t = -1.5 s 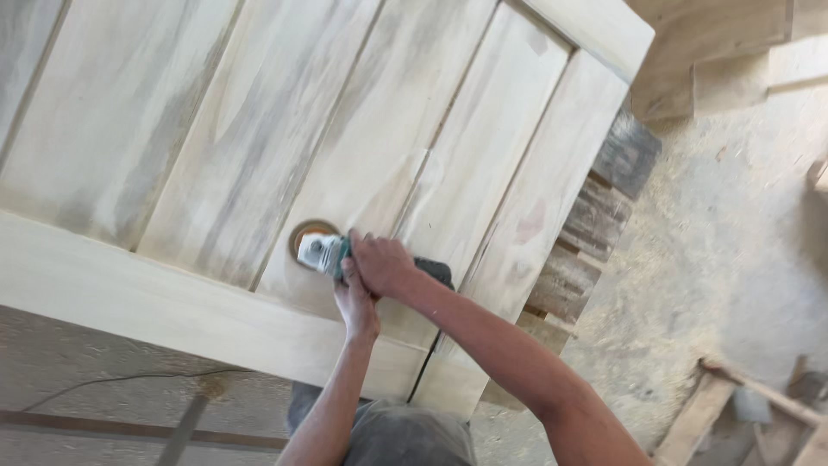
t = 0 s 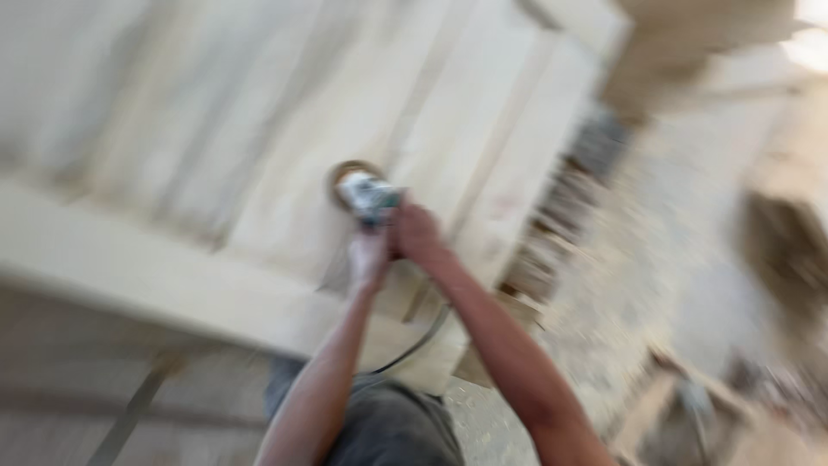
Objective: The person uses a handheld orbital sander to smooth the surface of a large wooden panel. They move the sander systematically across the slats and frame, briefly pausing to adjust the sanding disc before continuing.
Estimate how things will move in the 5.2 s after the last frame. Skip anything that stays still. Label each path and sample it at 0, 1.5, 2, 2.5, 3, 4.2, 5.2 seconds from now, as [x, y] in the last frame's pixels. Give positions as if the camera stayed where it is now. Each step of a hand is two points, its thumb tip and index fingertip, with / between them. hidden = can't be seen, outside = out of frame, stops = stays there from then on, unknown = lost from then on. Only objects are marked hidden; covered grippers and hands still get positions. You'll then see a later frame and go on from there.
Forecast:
teal angle grinder sander: [383, 207] [262, 214] [269, 192] [362, 56] [343, 125] [396, 37] [317, 152]
worn dusty sanding disc: [356, 185] [218, 199] [225, 177] [314, 33] [306, 100] [357, 10] [278, 130]
left hand: [388, 211]/[384, 220] [251, 213]/[260, 202] [264, 195]/[265, 185] [364, 48]/[360, 76] [337, 127]/[339, 127] [397, 21]/[392, 55] [315, 152]/[318, 149]
right hand: [385, 208]/[398, 193] [258, 223]/[273, 198] [272, 198]/[280, 178] [356, 74]/[377, 44] [352, 125]/[370, 92] [378, 57]/[412, 31] [319, 174]/[333, 139]

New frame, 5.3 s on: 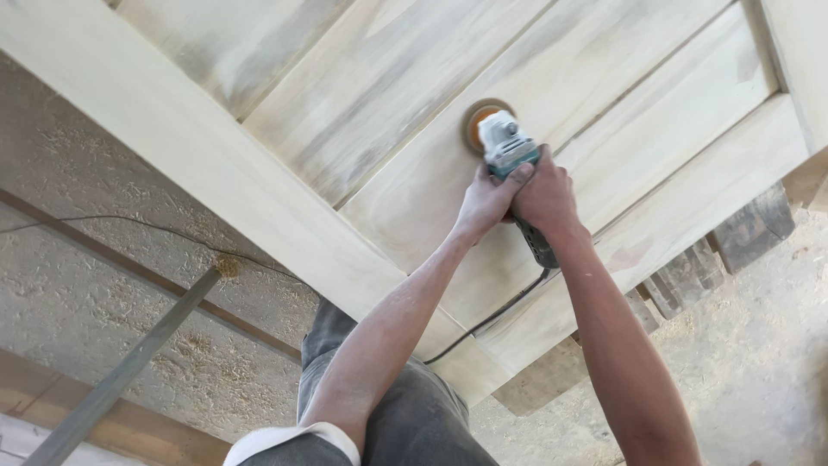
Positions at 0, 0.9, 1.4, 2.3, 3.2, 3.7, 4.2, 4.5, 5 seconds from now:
teal angle grinder sander: [516, 164] [429, 216] [502, 186] [529, 169] [534, 150] [439, 265] [551, 173] [611, 114] [565, 155]
worn dusty sanding disc: [490, 127] [401, 181] [477, 147] [507, 128] [509, 113] [410, 236] [522, 141] [585, 73] [544, 117]
left hand: [528, 168]/[501, 165] [437, 219]/[427, 205] [507, 195]/[480, 192] [537, 173]/[506, 175] [548, 152]/[521, 147] [447, 271]/[440, 255] [571, 177]/[531, 169] [639, 109]/[588, 117] [583, 158]/[548, 153]
right hand: [501, 181]/[531, 164] [432, 223]/[450, 186] [480, 204]/[513, 190] [516, 180]/[537, 170] [528, 159]/[552, 143] [444, 279]/[456, 243] [548, 188]/[564, 174] [604, 124]/[624, 106] [561, 166]/[589, 138]

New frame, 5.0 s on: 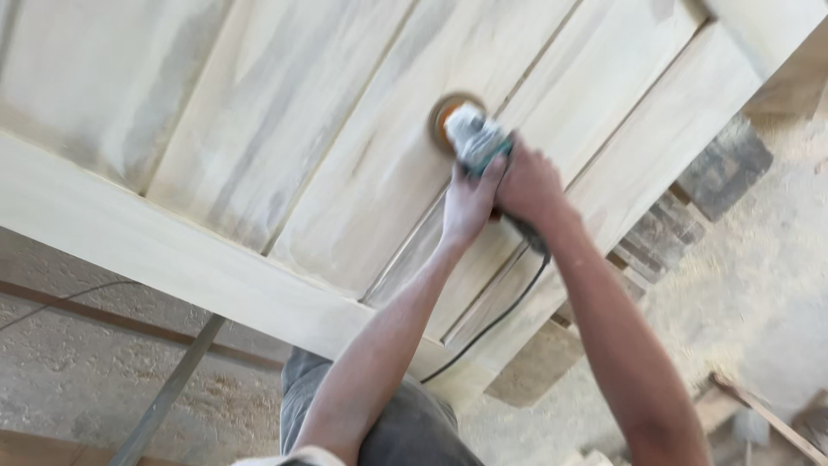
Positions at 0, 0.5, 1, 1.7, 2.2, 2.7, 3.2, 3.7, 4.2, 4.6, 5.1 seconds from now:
teal angle grinder sander: [492, 155] [483, 168] [494, 126] [503, 97] [370, 245] [429, 133] [494, 110] [396, 261] [489, 121] [553, 153] [582, 398]
worn dusty sanding disc: [458, 123] [449, 135] [461, 94] [462, 62] [333, 221] [387, 111] [459, 74] [360, 236] [444, 93] [538, 80] [609, 350]
left hand: [500, 160]/[478, 155] [492, 177]/[465, 171] [501, 131]/[481, 135] [513, 93]/[488, 103] [367, 249]/[371, 232] [435, 142]/[426, 138] [500, 111]/[473, 121] [401, 271]/[402, 254] [497, 125]/[476, 124] [384, 162]/[394, 123] [394, 244]/[385, 208]
right hand: [490, 169]/[516, 130] [481, 185]/[502, 154] [491, 148]/[512, 113] [496, 103]/[517, 81] [375, 252]/[384, 216] [431, 154]/[451, 127] [477, 126]/[504, 103] [400, 271]/[412, 246] [485, 142]/[507, 110] [531, 156]/[545, 131] [581, 383]/[592, 375]

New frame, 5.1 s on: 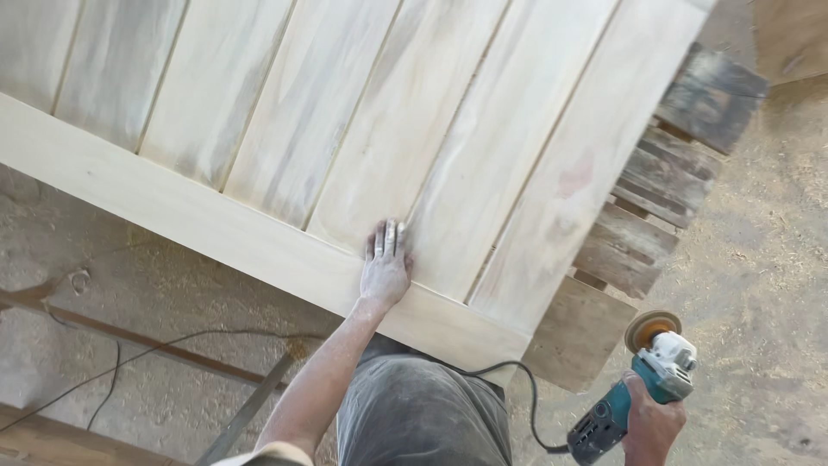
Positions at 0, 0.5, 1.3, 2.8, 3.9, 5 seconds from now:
teal angle grinder sander: [638, 392] [664, 421] outside [635, 360] [512, 314] [537, 360]
worn dusty sanding disc: [652, 331] [695, 356] outside [649, 298] [532, 272] [560, 313]
left hand: [410, 254]/[398, 223] [449, 351]/[441, 318] outside [656, 418]/[606, 377] [534, 331]/[491, 306] [565, 359]/[523, 340]
right hand: [629, 372]/[645, 366] [681, 418]/[673, 389] outside/[661, 455] [649, 364]/[621, 346] [663, 392]/[667, 380] [701, 238]/[733, 170]

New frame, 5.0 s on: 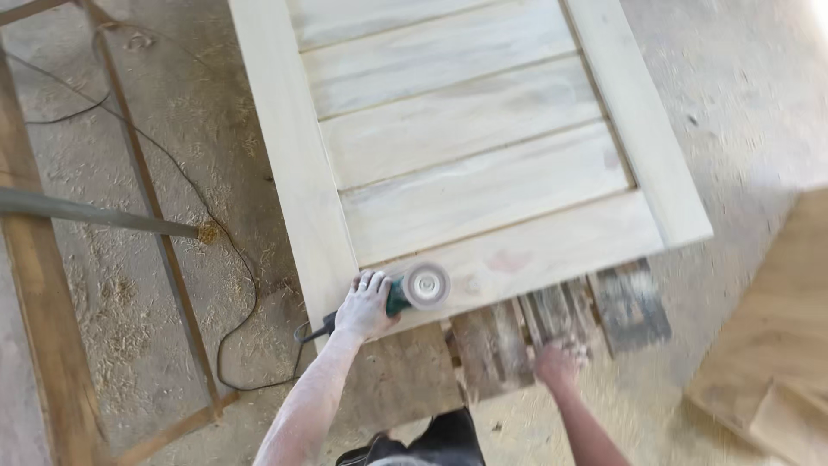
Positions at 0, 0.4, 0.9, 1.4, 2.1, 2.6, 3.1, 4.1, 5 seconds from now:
teal angle grinder sander: [382, 299] [386, 311] [392, 308] [396, 309] [418, 291] [386, 285] [383, 286] [417, 304] [433, 301]
worn dusty sanding disc: [426, 286] [427, 298] [433, 295] [436, 297] [458, 282] [428, 275] [424, 274] [445, 275] [478, 288]
left hand: [397, 316]/[388, 279] [404, 328]/[391, 289] [408, 325]/[397, 291] [410, 323]/[397, 288] [426, 309]/[417, 273] [395, 301]/[386, 264] [391, 307]/[382, 270] [438, 311]/[413, 279] [457, 300]/[446, 268]
right hand: [528, 356]/[577, 331] [537, 358]/[578, 335] [531, 366]/[577, 339] [526, 356]/[581, 334] [480, 322]/[515, 304] [507, 351]/[557, 334] [498, 315]/[515, 314] [449, 300]/[459, 246] [466, 288]/[482, 278]

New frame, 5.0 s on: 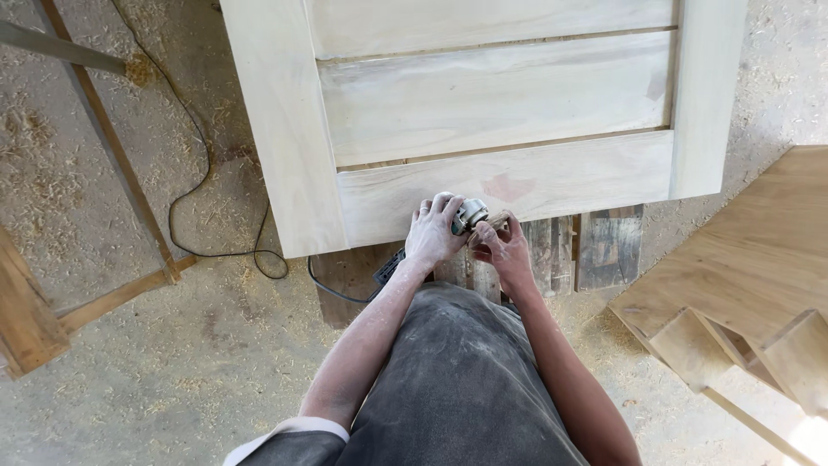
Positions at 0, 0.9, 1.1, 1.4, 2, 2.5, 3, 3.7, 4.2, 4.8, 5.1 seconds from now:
teal angle grinder sander: [440, 233] [440, 215] [441, 218] [443, 216] [444, 227] [450, 237] [451, 237] [446, 239] [446, 239] [433, 239] [431, 235]
worn dusty sanding disc: [493, 227] [484, 204] [485, 202] [486, 203] [481, 197] [481, 192] [489, 189] [481, 197] [443, 274] [403, 272] [414, 266]
left hand: [467, 236]/[461, 198] [467, 216]/[457, 181] [467, 214]/[456, 180] [467, 217]/[458, 182] [465, 215]/[460, 179] [474, 226]/[466, 160] [477, 225]/[509, 163] [483, 227]/[481, 159] [439, 276]/[430, 246] [386, 266]/[387, 258] [394, 260]/[397, 256]
right hand: [482, 227]/[498, 212] [464, 203]/[504, 180] [462, 204]/[498, 171] [472, 192]/[488, 185] [431, 282]/[421, 257] [526, 223]/[526, 210] [521, 218]/[519, 203] [493, 221]/[493, 206] [452, 289]/[452, 270] [461, 241]/[486, 178] [459, 239]/[482, 174]

